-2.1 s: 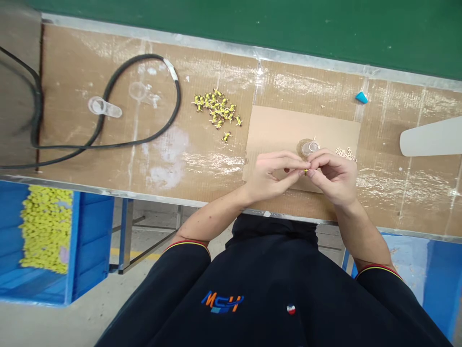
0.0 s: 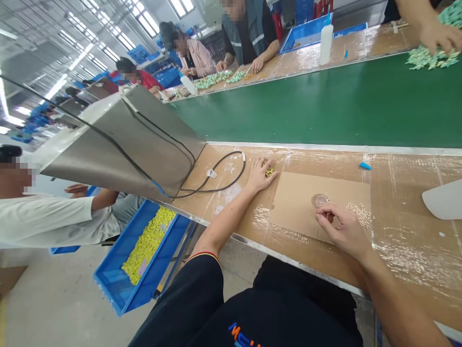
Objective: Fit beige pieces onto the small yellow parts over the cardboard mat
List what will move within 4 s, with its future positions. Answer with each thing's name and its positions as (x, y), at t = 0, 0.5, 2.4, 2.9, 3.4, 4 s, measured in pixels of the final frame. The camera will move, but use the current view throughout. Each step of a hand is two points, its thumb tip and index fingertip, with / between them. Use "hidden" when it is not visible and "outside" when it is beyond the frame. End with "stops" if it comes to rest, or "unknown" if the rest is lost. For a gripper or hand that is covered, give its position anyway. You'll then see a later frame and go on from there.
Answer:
small bunch of yellow parts with beige tips: (269, 173) (274, 139) (257, 135) stops
left hand: (275, 173)/(271, 160) (277, 140)/(276, 137) unknown
right hand: (318, 214)/(320, 221) (320, 212)/(320, 218) (309, 211)/(308, 208) (309, 209)/(307, 207) (311, 214)/(310, 213) (315, 220)/(316, 222)

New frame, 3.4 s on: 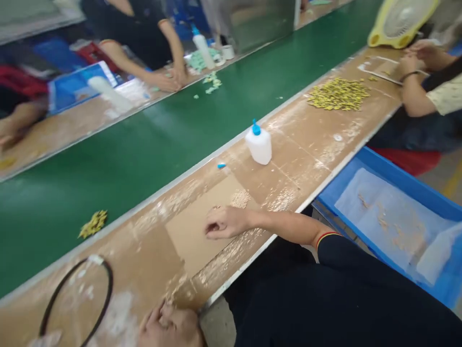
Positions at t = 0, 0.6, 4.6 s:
right hand: (205, 238)/(207, 238) (208, 241)/(212, 241) (348, 104)/(347, 115)

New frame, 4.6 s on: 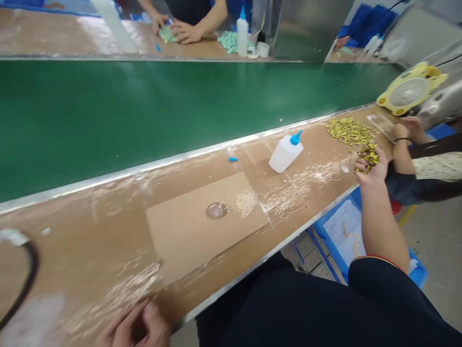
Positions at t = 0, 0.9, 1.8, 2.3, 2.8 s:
handful of yellow and black parts: (368, 157) (175, 232) (182, 234) stops
left hand: (154, 303)/(151, 303) (154, 314)/(152, 314) (141, 258)/(144, 234) (151, 237)/(152, 219) (112, 264)/(127, 239)
right hand: (373, 146)/(369, 154) (162, 233)/(169, 227) (248, 225)/(243, 216) (261, 223)/(263, 205) (261, 223)/(262, 206)

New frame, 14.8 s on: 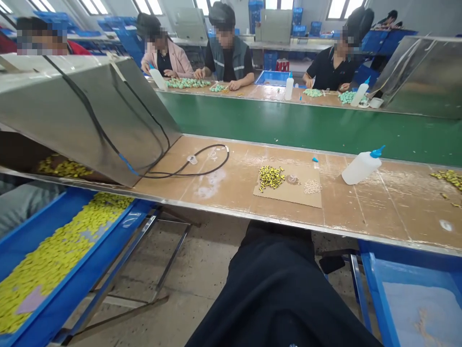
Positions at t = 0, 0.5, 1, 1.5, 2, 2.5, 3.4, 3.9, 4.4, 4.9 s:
tiny beige piece: hidden hidden hidden hidden hidden hidden hidden (315, 175) (312, 167) (295, 170)

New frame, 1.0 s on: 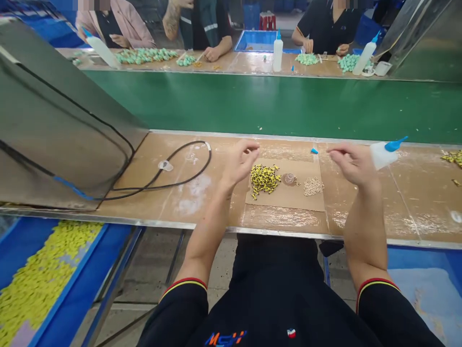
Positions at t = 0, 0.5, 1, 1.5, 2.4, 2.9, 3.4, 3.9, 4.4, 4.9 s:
small yellow and black part: hidden hidden hidden hidden hidden (262, 167) (259, 167) (272, 171) (284, 180) (283, 177)
tiny beige piece: hidden hidden hidden hidden hidden (315, 172) (312, 167) (293, 176) (285, 180) (284, 177)
left hand: (261, 157)/(262, 154) (267, 180)/(272, 174) (269, 176)/(270, 175) (266, 175)/(268, 171) (264, 175)/(265, 176) (261, 170)/(261, 171) (258, 170)/(259, 172) (270, 172)/(272, 171) (284, 181)/(285, 180) (283, 179)/(283, 177)
right hand: (323, 157)/(318, 157) (317, 177)/(313, 180) (315, 178)/(315, 182) (315, 176)/(315, 180) (316, 176)/(315, 177) (318, 173)/(317, 175) (314, 169)/(314, 167) (295, 178)/(304, 168) (286, 185)/(294, 172) (286, 183)/(297, 172)

